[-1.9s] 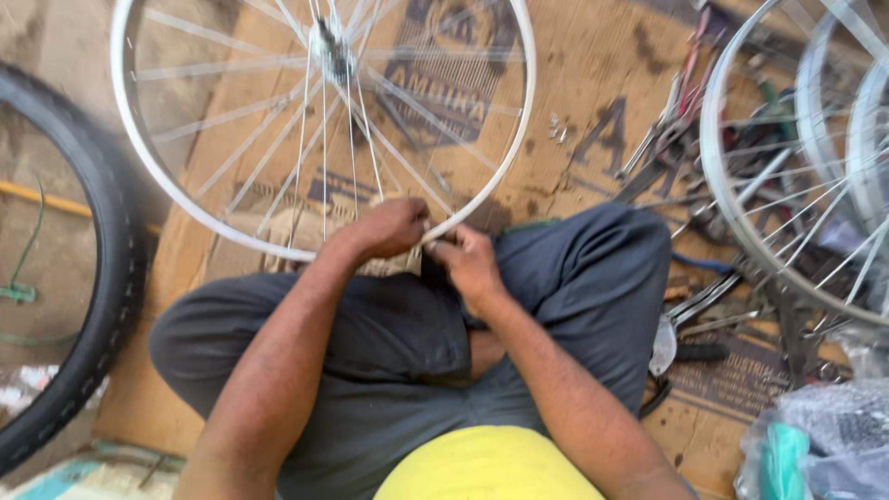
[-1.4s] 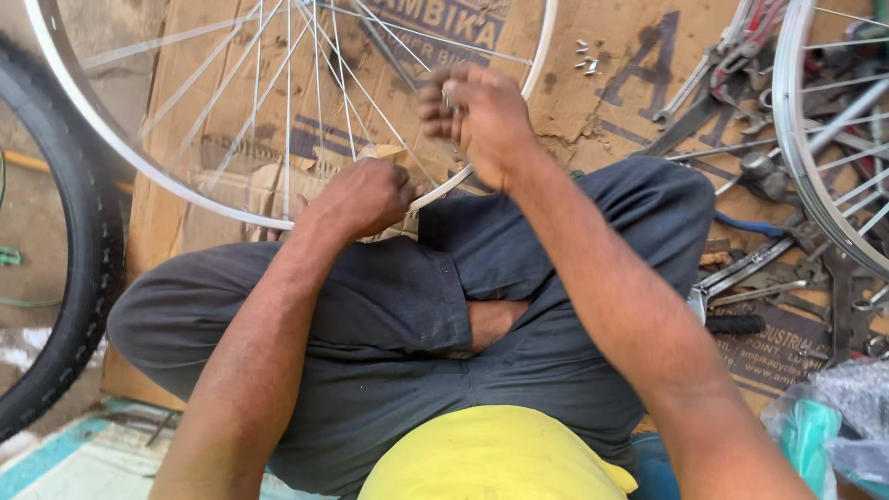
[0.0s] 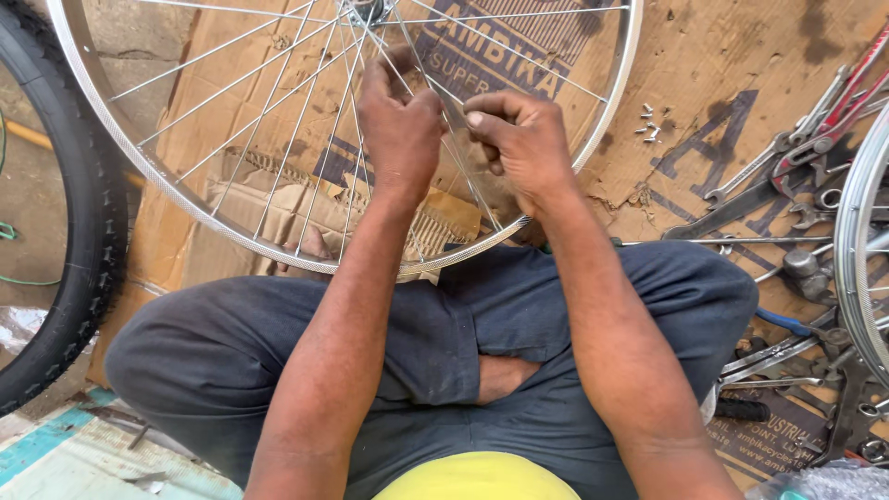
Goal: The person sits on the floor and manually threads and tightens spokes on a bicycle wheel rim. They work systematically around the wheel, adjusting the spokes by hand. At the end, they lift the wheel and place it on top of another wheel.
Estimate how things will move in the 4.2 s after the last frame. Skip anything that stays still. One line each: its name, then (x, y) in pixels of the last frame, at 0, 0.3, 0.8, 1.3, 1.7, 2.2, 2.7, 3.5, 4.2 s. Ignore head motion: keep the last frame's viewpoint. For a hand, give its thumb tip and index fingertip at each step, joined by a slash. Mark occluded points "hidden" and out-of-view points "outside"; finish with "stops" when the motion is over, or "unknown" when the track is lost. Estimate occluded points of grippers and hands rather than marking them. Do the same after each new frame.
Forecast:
silver spoked bicycle wheel: (365, 8) (364, 12) (366, 6) (371, 11) (370, 11) (372, 3) outside (358, 1) outside
left hand: (427, 95)/(410, 59) (437, 102)/(438, 75) (458, 86)/(450, 83) (430, 59)/(447, 56) (442, 89)/(448, 72) (474, 233)/(457, 223) (498, 206)/(488, 206) stops
right hand: (470, 117)/(464, 108) (478, 115)/(470, 99) (475, 123)/(464, 118) (534, 94)/(527, 88) (495, 121)/(486, 104) (481, 129)/(479, 119) (517, 247)/(516, 233) (496, 241)/(509, 242) (499, 234)/(507, 227)

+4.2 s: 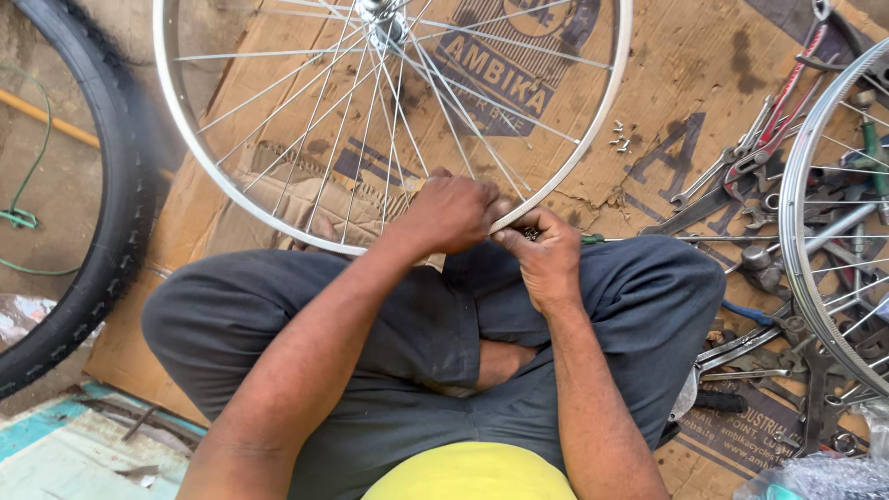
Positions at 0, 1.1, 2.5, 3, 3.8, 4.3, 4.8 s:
silver spoked bicycle wheel: (385, 25) (384, 19) (390, 14) (402, 18) stops
left hand: (499, 207)/(486, 209) (486, 212)/(483, 206) (496, 207)/(478, 211) (486, 220)/(476, 220) (429, 237)/(424, 238) (417, 239)/(413, 241) (457, 202)/(459, 194)
right hand: (497, 233)/(504, 227) (489, 230)/(502, 228) (497, 236)/(501, 233) (564, 189)/(561, 178) (550, 184)/(554, 175) (533, 177)/(536, 172) (530, 177)/(533, 170)

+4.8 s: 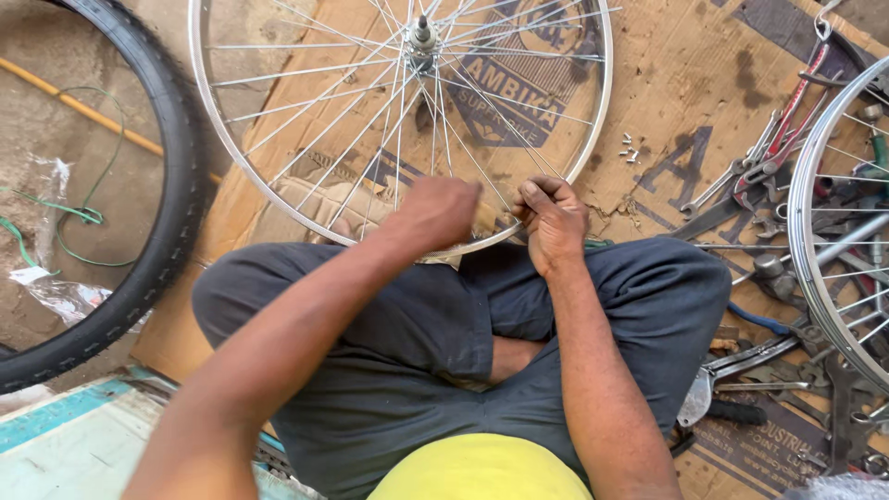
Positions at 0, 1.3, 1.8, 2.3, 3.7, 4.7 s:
silver spoked bicycle wheel: (421, 50) (410, 42) (404, 41) (407, 38) (406, 44) (405, 51)
left hand: (462, 207)/(465, 201) (508, 219)/(497, 226) (506, 212)/(496, 225) (509, 212)/(498, 222) (527, 207)/(511, 219) (517, 216)/(503, 216)
right hand: (530, 185)/(533, 180) (508, 240)/(519, 233) (504, 237)/(517, 233) (507, 234)/(520, 233) (519, 232)/(526, 227) (571, 220)/(587, 211)

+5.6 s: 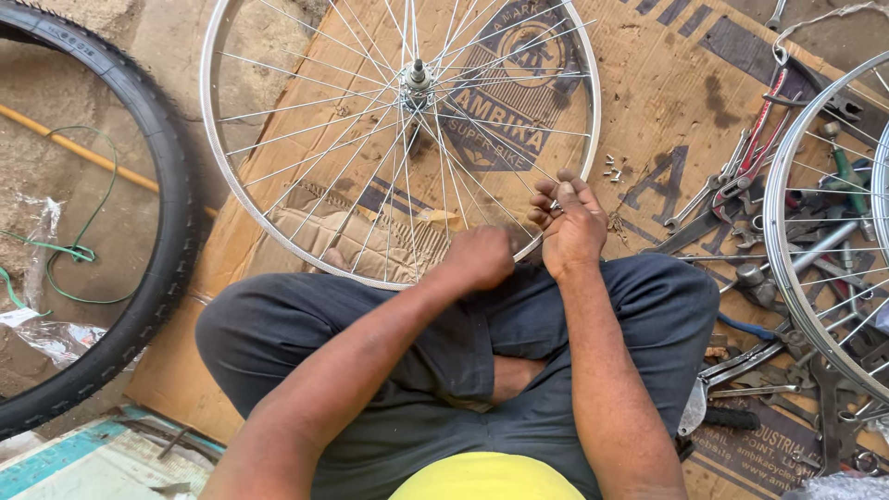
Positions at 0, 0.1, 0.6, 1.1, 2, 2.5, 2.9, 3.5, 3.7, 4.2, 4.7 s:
silver spoked bicycle wheel: (417, 89) (415, 84) (414, 86) (409, 101) (395, 108) (392, 90) (404, 87) (410, 83) (409, 81) (406, 75) (403, 73)
left hand: (509, 246)/(501, 243) (518, 241)/(500, 245) (511, 245)/(503, 238) (357, 77)/(361, 83) (372, 51)/(369, 37) (399, 161)/(390, 163) (444, 138)/(442, 133) (443, 151)/(449, 154) (466, 200)/(461, 191) (478, 240)/(469, 233) (507, 223)/(493, 217)
right hand: (566, 185)/(560, 174) (562, 179)/(558, 174) (543, 181)/(541, 173) (491, 185)/(505, 180) (441, 232)/(457, 238) (421, 228)/(449, 242) (519, 137)/(525, 102) (593, 218)/(593, 200) (572, 226)/(572, 216) (500, 272)/(500, 265) (512, 257)/(519, 254)

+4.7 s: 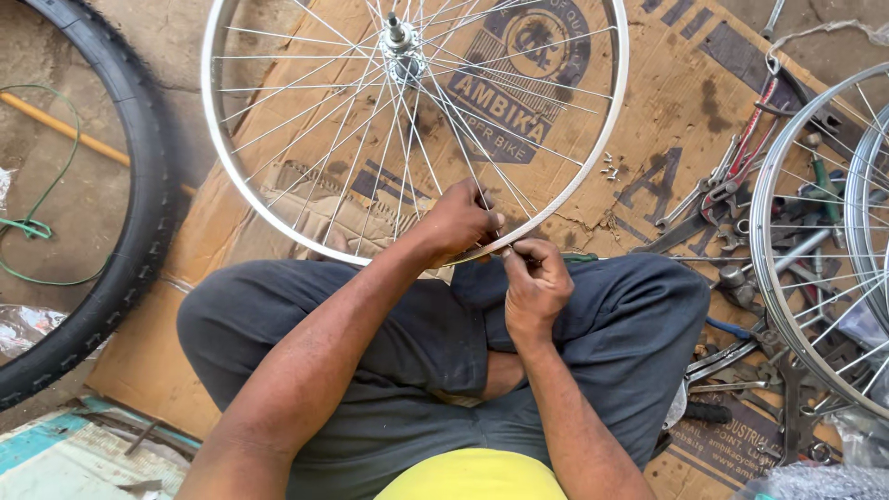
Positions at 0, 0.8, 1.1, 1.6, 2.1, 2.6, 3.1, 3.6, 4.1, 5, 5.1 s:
left hand: (503, 216)/(489, 209) (498, 209)/(486, 203) (497, 206)/(487, 202) (499, 207)/(487, 204) (489, 225)/(488, 222) (508, 221)/(490, 224) (501, 225)/(486, 226) (494, 227)/(481, 230) (496, 225)/(478, 231) (479, 226)/(474, 225) (490, 224)/(482, 218)
right hand: (508, 250)/(516, 248) (497, 241)/(512, 238) (500, 241)/(506, 241) (497, 241)/(505, 239) (499, 242)/(506, 237) (500, 241)/(505, 234) (499, 244)/(503, 238) (496, 246)/(498, 240) (503, 246)/(505, 243) (553, 233)/(551, 225) (550, 241)/(547, 233)

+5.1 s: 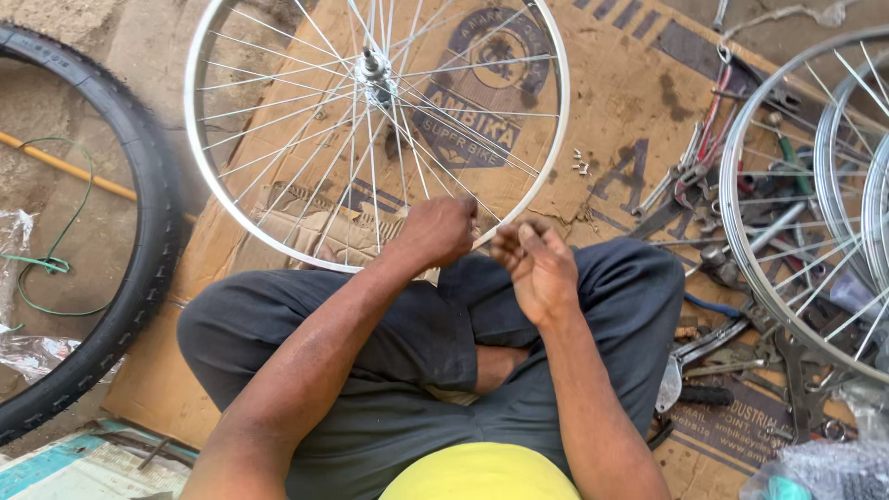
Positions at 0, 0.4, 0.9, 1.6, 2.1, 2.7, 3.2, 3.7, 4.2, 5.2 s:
left hand: (472, 220)/(465, 216) (483, 225)/(472, 227) (484, 212)/(477, 227) (480, 211)/(476, 223) (479, 217)/(470, 225) (472, 218)/(468, 224) (468, 219)/(463, 221) (467, 232)/(456, 234) (408, 233)/(399, 223) (430, 150)/(427, 145)
right hand: (528, 230)/(525, 223) (496, 252)/(495, 243) (492, 239)/(498, 234) (481, 232)/(496, 226) (479, 233)/(485, 228) (481, 234)/(482, 228) (477, 235)/(479, 232) (544, 204)/(539, 197) (506, 210)/(499, 202) (417, 59)/(421, 69)

